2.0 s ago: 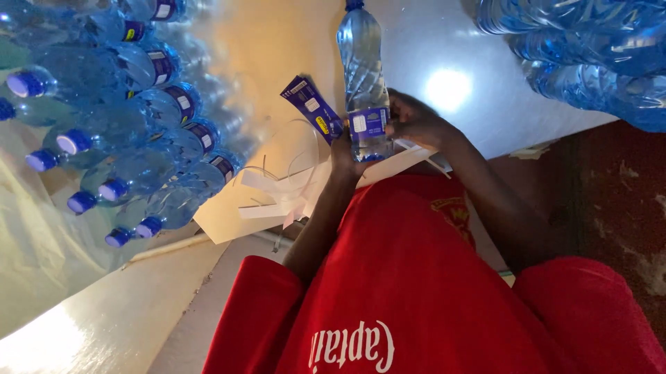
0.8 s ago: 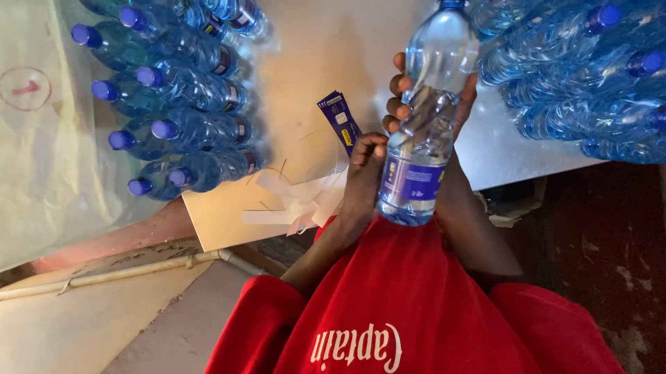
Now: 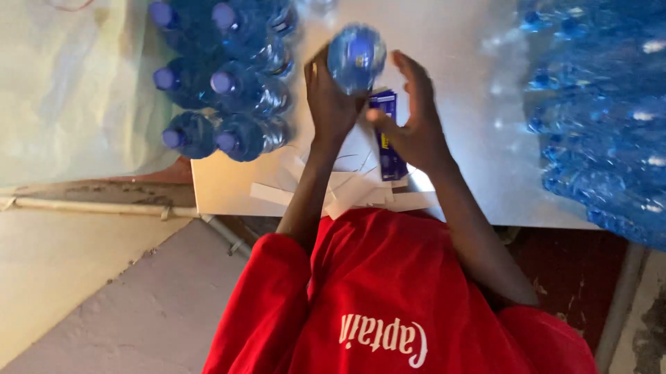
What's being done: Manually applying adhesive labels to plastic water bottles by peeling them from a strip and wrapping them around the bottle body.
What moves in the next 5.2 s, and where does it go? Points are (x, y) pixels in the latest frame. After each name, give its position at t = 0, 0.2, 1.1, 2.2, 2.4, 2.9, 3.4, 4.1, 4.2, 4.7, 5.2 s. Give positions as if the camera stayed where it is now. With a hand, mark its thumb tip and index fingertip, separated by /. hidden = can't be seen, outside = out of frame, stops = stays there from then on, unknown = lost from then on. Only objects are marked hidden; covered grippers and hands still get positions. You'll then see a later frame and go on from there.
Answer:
clear blue water bottle: (356, 60) (324, 14) (317, 8) stops
purple adhesive label: hidden (387, 136) (400, 142) (448, 181) (446, 192) (470, 162) (507, 156) (430, 199) (431, 199) (402, 175) (414, 165)
left hand: (370, 86)/(329, 45) (342, 30)/(298, 1) (367, 103)/(370, 89) (450, 173)/(452, 161) (452, 168)/(457, 163) (475, 192)/(469, 153) (349, 137)/(343, 141) (476, 204)/(480, 193) (477, 200)/(481, 189) (462, 197)/(459, 192) (452, 189)/(447, 184)
right hand: (369, 117)/(397, 62) (395, 124)/(405, 101) (406, 140)/(407, 132) (474, 176)/(476, 172) (467, 184)/(466, 180) (463, 172)/(456, 172) (547, 172)/(548, 176) (484, 211)/(469, 198) (487, 228)/(474, 197) (482, 219)/(467, 194) (471, 202)/(465, 187)

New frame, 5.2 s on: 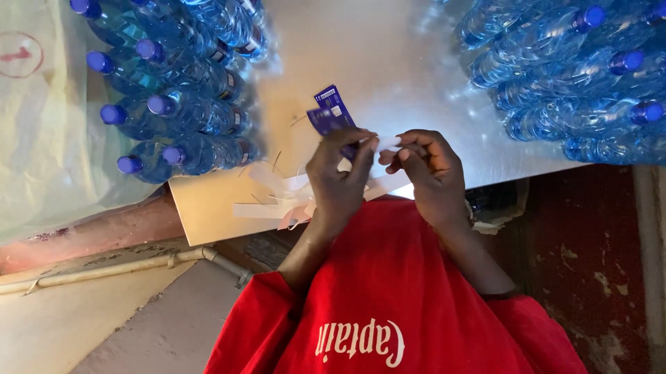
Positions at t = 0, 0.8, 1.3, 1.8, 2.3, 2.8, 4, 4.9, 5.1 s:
clear blue water bottle: hidden hidden hidden (457, 62) (422, 67) (425, 75) (425, 75) (400, 89) (399, 96)
purple adhesive label: (338, 130) (412, 50) (472, 114) (428, 122) (403, 107) (407, 121) (404, 116) (390, 127) (389, 132)
left hand: (372, 139)/(365, 135) (422, 144)/(419, 125) (505, 105)/(495, 59) (467, 96)/(440, 82) (418, 126)/(411, 118) (390, 101)/(384, 104) (392, 90)/(385, 101) (388, 136)/(386, 141) (377, 132)/(377, 137)
right hand: (404, 152)/(396, 140) (449, 156)/(439, 129) (526, 144)/(524, 145) (484, 119)/(479, 128) (443, 103)/(439, 111) (445, 118)/(441, 127) (437, 119)/(432, 125) (421, 106)/(406, 108) (410, 134)/(399, 119)

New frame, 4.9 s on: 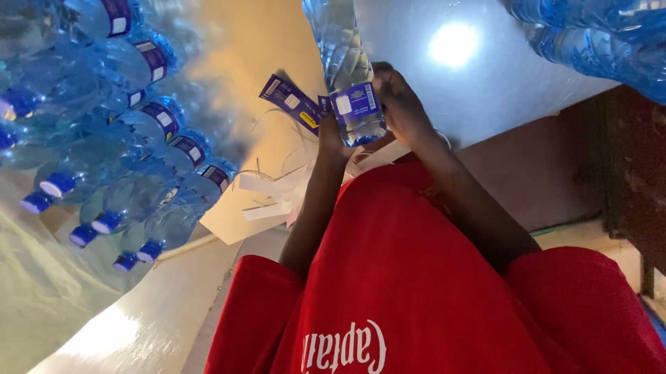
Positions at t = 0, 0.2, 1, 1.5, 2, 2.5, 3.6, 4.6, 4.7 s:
clear blue water bottle: (346, 62) (346, 71) (342, 149) (279, 142) (153, 124) (138, 117) (88, 211) stops
purple adhesive label: (354, 103) (354, 109) (354, 191) (290, 158) hidden hidden hidden hidden hidden
purple adhesive label: hidden hidden hidden hidden hidden (303, 112) (268, 195) (282, 227) (283, 228)
left hand: (361, 104)/(361, 106) (345, 103)/(350, 105) (309, 183)/(307, 177) (329, 166)/(268, 126) (187, 116)/(145, 127) (175, 118)/(132, 141) (255, 202)/(257, 183) (254, 241)/(260, 222) (256, 243)/(261, 224)
right hand: (376, 86)/(364, 79) (372, 128)/(358, 99) (414, 51)/(307, 100) (304, 153)/(292, 102) (255, 144)/(258, 104) (298, 112)/(306, 98) (300, 213)/(296, 180) (301, 219)/(317, 211) (303, 220)/(320, 211)

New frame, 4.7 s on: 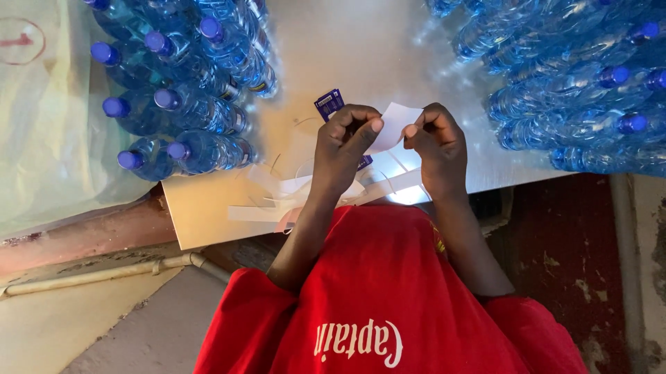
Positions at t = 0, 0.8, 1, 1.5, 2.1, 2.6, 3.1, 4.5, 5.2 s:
purple adhesive label: (390, 128) (381, 183) (378, 178) (377, 125) (381, 126) (220, 91) (384, 142) (501, 80) (415, 94)
white backing paper strip: hidden hidden hidden hidden (394, 137) (359, 192) hidden hidden hidden
left hand: (379, 120)/(379, 115) (394, 141)/(392, 137) (394, 146)/(394, 149) (390, 142)/(389, 141) (367, 138)/(368, 139) (192, 109)/(188, 106) (376, 128)/(383, 119) (515, 40)/(498, 10) (435, 109)/(397, 104)
right hand: (409, 124)/(414, 131) (408, 124)/(412, 133) (407, 130)/(411, 140) (405, 147)/(404, 123) (413, 138)/(400, 137) (368, 186)/(365, 178) (399, 140)/(396, 129) (541, 139)/(534, 131) (442, 109)/(456, 99)

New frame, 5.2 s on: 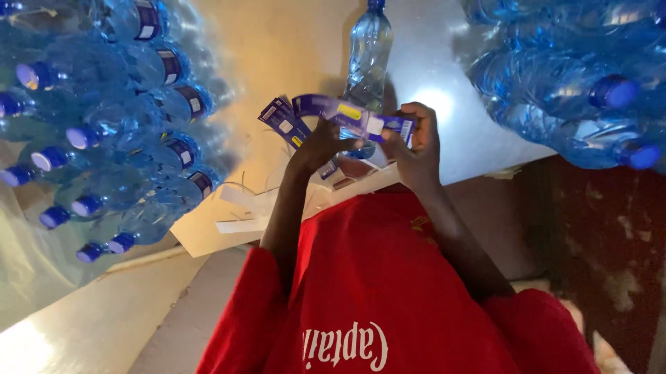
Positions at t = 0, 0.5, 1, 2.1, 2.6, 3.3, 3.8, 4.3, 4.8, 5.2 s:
clear blue water bottle: (368, 75) (376, 88) (376, 88) (369, 93) (358, 97) (374, 96) (393, 125) (338, 167) (174, 208) (157, 177)
purple adhesive label: (352, 115) (362, 139) (365, 128) (358, 128) (356, 130) (357, 134) (373, 177) (345, 210) hidden hidden
left hand: (377, 133)/(349, 106) (344, 126)/(342, 129) (354, 108)/(344, 112) (335, 115)/(338, 120) (358, 135)/(355, 139) (348, 125)/(335, 124) (353, 157)/(350, 144) (318, 188)/(329, 161) (244, 185)/(214, 176) (210, 154)/(185, 158)
right hand: (385, 131)/(407, 108) (392, 145)/(408, 129) (410, 125)/(405, 127) (389, 117)/(387, 113) (377, 114)/(379, 111) (386, 62)/(373, 62) (451, 98)/(382, 72) (409, 137)/(338, 111) (213, 211)/(193, 162) (215, 169)/(196, 138)

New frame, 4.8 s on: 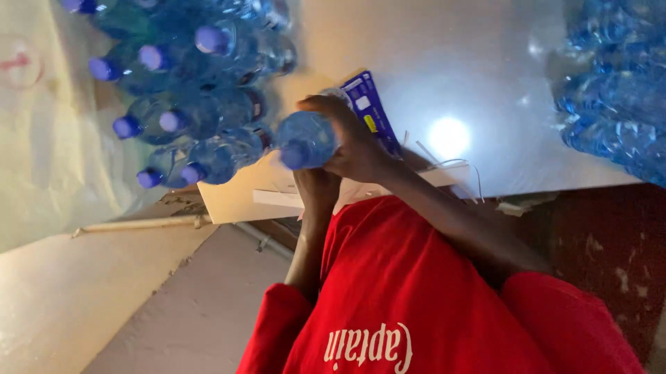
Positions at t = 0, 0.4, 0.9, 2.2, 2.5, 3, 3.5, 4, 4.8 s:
clear blue water bottle: (312, 135) (257, 115) stops
purple adhesive label: hidden hidden (375, 121) (393, 165) (402, 192) (398, 211) (409, 182) (387, 186) (306, 160)
left hand: (329, 148)/(306, 131) (289, 114)/(263, 111) (304, 141)/(276, 135) (366, 168)/(372, 164) (375, 186)/(383, 181) (391, 215)/(395, 212) (407, 198)/(406, 190) (389, 199)/(385, 199) (267, 173)/(261, 179)
right hand: (307, 163)/(309, 105) (295, 128)/(289, 91) (368, 111)/(381, 108) (435, 191)/(426, 157) (435, 194)/(433, 179) (427, 189)/(428, 190) (410, 236)/(423, 182) (402, 219)/(403, 196) (403, 160)/(403, 163)

